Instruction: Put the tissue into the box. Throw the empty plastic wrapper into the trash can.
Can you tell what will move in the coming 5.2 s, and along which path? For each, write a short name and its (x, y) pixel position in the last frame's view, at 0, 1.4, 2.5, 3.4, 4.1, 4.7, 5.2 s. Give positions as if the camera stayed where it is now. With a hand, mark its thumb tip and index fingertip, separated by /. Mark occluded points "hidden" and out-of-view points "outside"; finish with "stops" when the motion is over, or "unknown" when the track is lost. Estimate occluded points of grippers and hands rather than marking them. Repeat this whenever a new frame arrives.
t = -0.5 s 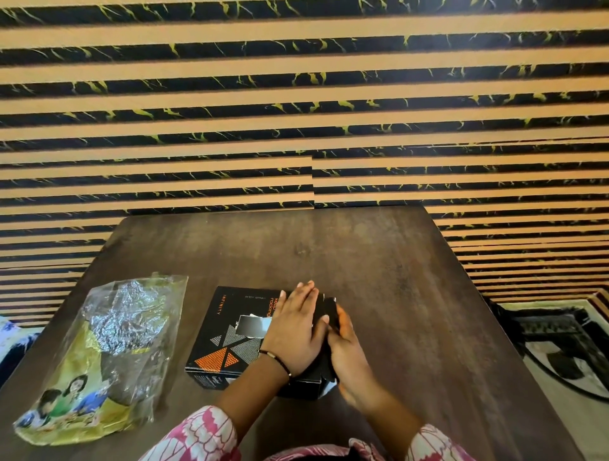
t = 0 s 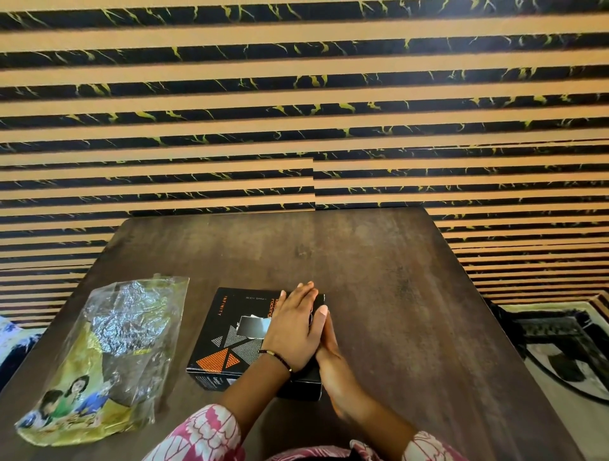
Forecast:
black and orange cardboard box: (259, 342) (289, 251) (291, 214) stops
clear and yellow plastic wrapper: (111, 361) (111, 361) (111, 361) (133, 351) (207, 342) (245, 343) (268, 344)
left hand: (322, 305)/(317, 283) (279, 235)/(270, 218) (285, 199)/(275, 184) (149, 347)/(116, 329) (152, 369)/(141, 340) (164, 420)/(161, 371) (184, 395)/(202, 381)
right hand: (311, 335)/(319, 306) (305, 233)/(310, 213) (305, 196)/(312, 182) (246, 350)/(247, 329) (206, 379)/(218, 354) (169, 392)/(156, 393) (180, 411)/(199, 364)

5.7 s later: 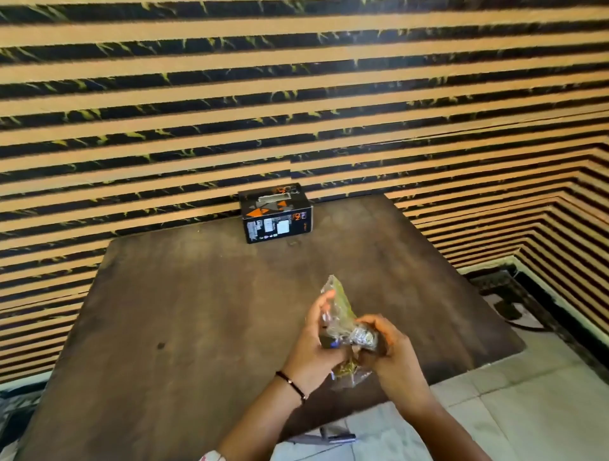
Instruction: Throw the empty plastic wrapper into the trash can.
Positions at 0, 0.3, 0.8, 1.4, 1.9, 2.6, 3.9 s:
clear and yellow plastic wrapper: (346, 331) (443, 340) (591, 345) outside outside (549, 225) (436, 293)
left hand: (357, 350)/(343, 296) (445, 342)/(442, 325) (591, 349)/(585, 329) outside outside (552, 227)/(549, 223) (440, 298)/(424, 294)
right hand: (356, 359)/(351, 330) (451, 358)/(450, 319) (605, 372)/(601, 324) outside outside (554, 232)/(541, 216) (438, 294)/(436, 293)

